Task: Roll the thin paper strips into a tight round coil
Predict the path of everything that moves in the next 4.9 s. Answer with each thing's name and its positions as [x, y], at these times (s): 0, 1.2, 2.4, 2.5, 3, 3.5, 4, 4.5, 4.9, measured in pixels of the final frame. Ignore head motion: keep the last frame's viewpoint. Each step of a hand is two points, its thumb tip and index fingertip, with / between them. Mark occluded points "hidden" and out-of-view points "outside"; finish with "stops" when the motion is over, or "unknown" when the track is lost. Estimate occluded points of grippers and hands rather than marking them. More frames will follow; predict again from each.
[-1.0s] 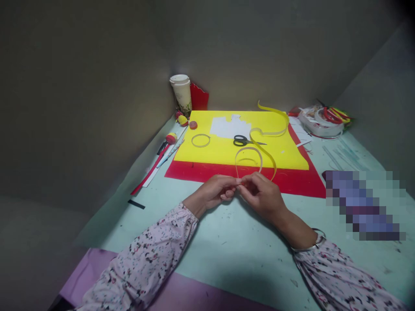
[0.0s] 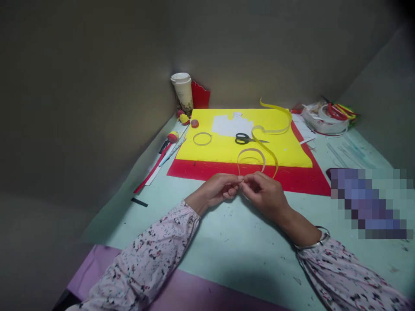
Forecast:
long yellow and white paper strip: [269, 151] [271, 151] [270, 151] [271, 151] [271, 152] [272, 154] [277, 150] stops
right hand: [243, 183]/[243, 184] [243, 184]/[242, 184] [243, 184]/[243, 183] [242, 183]/[244, 182] [243, 184]/[243, 184] [250, 175]/[248, 169] [243, 182]/[243, 182] stops

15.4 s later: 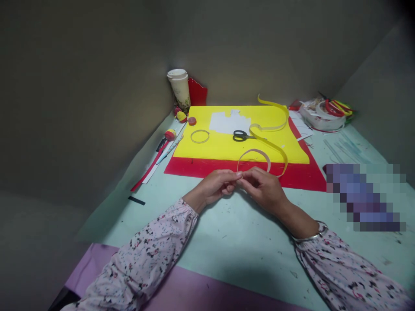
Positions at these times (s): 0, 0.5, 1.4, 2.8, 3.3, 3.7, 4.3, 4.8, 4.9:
long yellow and white paper strip: [276, 147] [277, 147] [279, 148] [277, 158] stops

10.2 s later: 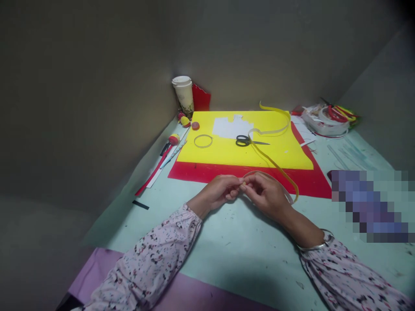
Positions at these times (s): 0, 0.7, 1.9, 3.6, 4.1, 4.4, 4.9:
long yellow and white paper strip: [279, 168] [280, 165] [282, 162] [311, 73] [288, 64] [270, 91] [277, 138]

